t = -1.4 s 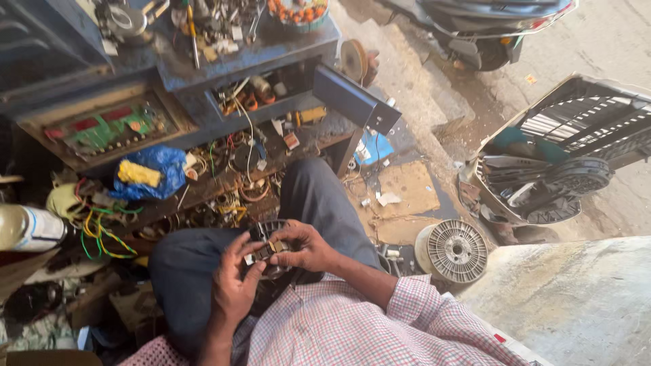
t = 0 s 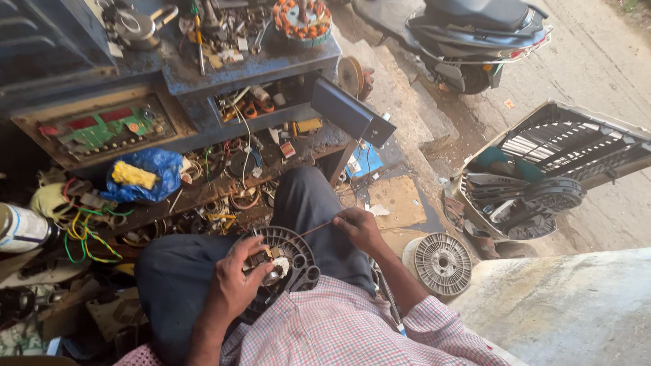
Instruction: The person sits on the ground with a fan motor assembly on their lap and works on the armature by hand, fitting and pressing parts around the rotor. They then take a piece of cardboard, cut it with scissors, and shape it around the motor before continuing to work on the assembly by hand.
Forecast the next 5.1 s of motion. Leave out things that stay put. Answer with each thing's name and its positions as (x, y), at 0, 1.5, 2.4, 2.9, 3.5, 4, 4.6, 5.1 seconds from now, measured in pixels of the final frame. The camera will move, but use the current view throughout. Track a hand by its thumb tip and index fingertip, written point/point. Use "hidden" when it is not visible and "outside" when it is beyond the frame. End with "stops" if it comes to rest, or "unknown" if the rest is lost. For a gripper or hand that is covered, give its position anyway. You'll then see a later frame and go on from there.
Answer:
left hand: (271, 264)/(261, 241) (270, 281)/(273, 268) (196, 282)/(176, 272) (221, 277)/(208, 271) (224, 285)/(211, 278) (221, 248)/(198, 237) (239, 247)/(221, 260) (239, 258)/(235, 260)
right hand: (328, 215)/(330, 212) (365, 208)/(370, 196) (355, 208)/(366, 188) (328, 244)/(326, 234) (323, 244)/(321, 233) (343, 272)/(349, 236) (343, 278)/(353, 242) (340, 271)/(350, 234)

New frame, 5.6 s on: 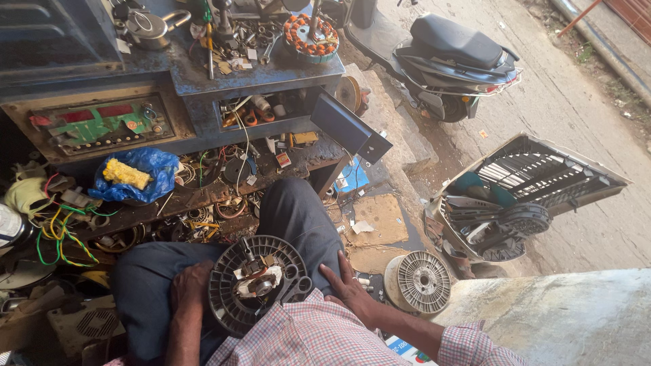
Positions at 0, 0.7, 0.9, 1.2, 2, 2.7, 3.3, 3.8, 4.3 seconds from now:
fan motor assembly on round black ribbed base: (257, 283) (257, 283) (257, 283) (257, 283) (257, 283) (257, 283) (269, 272) (260, 273) (261, 277)
left hand: (221, 263)/(216, 263) (219, 263)/(214, 267) (220, 264)/(214, 268) (221, 266)/(214, 267) (221, 265)/(216, 266) (224, 261)/(216, 262) (281, 281)/(274, 272) (264, 279)/(257, 259) (255, 287)/(247, 282)
right hand: (316, 298)/(314, 260) (307, 288)/(310, 243) (310, 280)/(323, 232) (314, 264)/(330, 223) (337, 314)/(345, 295) (319, 303)/(339, 282) (341, 318)/(350, 293) (343, 318)/(358, 295) (348, 320)/(355, 298)

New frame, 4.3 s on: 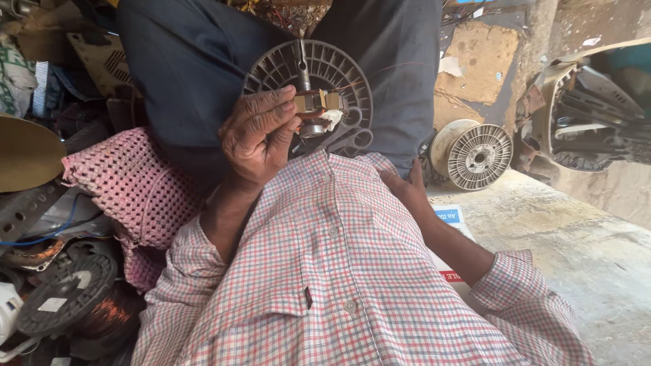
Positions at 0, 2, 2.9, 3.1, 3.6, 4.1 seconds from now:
fan motor assembly on round black ribbed base: (310, 104) (309, 110) (309, 110) (309, 110) (309, 110) (321, 124)
right hand: (384, 172)/(400, 150) (406, 60)/(406, 52) (399, 56)/(424, 29) (400, 62)/(412, 46) (415, 100)/(422, 89) (307, 123)/(333, 111)

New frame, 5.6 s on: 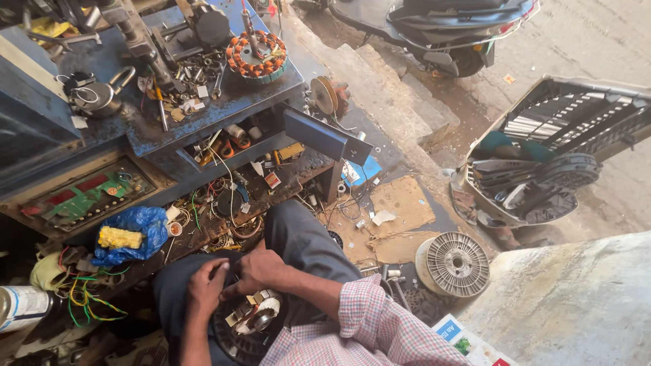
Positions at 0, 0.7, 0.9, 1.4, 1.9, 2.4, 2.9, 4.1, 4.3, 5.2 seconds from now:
fan motor assembly on round black ribbed base: (252, 318) (269, 323) (269, 357) outside outside outside outside (269, 308) (264, 308) (273, 312)
curved tan cardboard strip: hidden hidden hidden hidden hidden hidden hidden (345, 297) (310, 333) (249, 348)
left hand: (236, 248)/(234, 240) (281, 288)/(265, 278) (276, 317)/(255, 311) (259, 364)/(236, 354) outside outside/(225, 360) (239, 364)/(221, 354) (280, 252)/(267, 249) (269, 245)/(265, 245) (231, 311)/(228, 302)
right hand: (213, 306)/(238, 279) (304, 232)/(312, 225) (292, 241)/(300, 236) (275, 259)/(285, 257) (286, 255)/(297, 253) (275, 255)/(287, 254) (278, 235)/(286, 233) (395, 268)/(383, 257) (340, 274)/(331, 270) (279, 245)/(277, 234)

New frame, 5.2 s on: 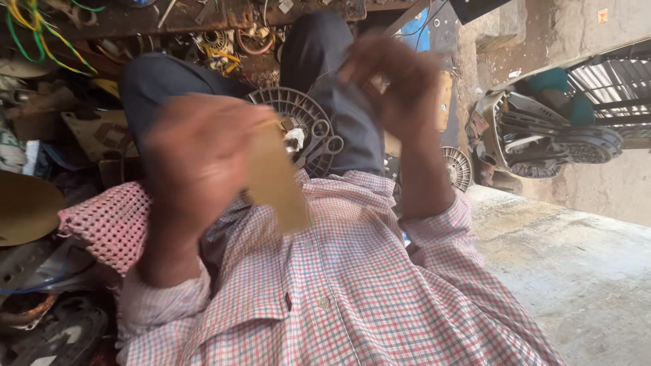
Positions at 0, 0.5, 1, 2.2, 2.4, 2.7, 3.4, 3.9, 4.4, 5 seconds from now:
curved tan cardboard strip: (273, 173) (132, 82) (221, 79) (290, 117) (291, 116) (291, 116) (299, 120) (293, 120) (316, 122) (257, 178)
orange-handled scissors: hidden hidden hidden (301, 172) (303, 173) (302, 174) (300, 174) (300, 174) (307, 180) (251, 237)
left hand: (260, 125)/(264, 112) (171, 140)/(155, 111) (202, 106)/(183, 78) (264, 109)/(261, 111) (261, 110)/(258, 111) (262, 112)/(257, 110) (271, 128)/(264, 111) (272, 130)/(268, 121) (285, 134)/(280, 124) (206, 210)/(188, 199)

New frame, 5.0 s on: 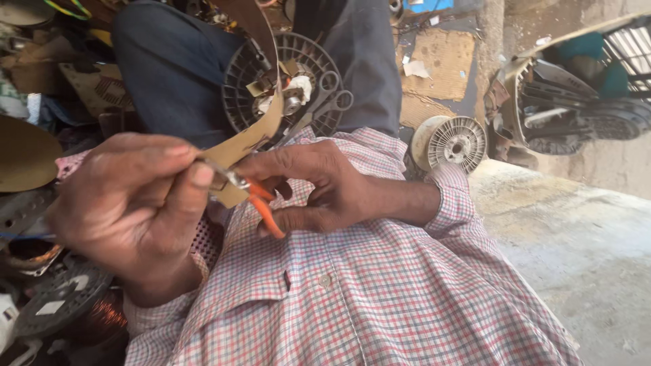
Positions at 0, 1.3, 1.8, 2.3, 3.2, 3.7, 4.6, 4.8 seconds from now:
curved tan cardboard strip: (259, 127) (240, 62) (302, 63) (308, 68) (309, 82) (319, 82) (301, 76) (242, 8)
orange-handled scissors: (254, 195) (290, 168) (318, 146) (320, 142) (313, 151) (317, 142) (296, 141) (315, 143)
left hand: (205, 159)/(185, 145) (201, 74)/(204, 64) (276, 72)/(269, 66) (284, 69)/(278, 71) (286, 83)/(283, 73) (294, 90)/(291, 77) (280, 77)/(275, 75) (227, 19)/(209, 15)
right hand: (277, 227)/(256, 170) (300, 192)/(281, 147) (327, 180)/(309, 133) (325, 175)/(307, 119) (316, 178)/(304, 141) (322, 176)/(304, 134) (300, 166)/(288, 135) (331, 161)/(314, 136)

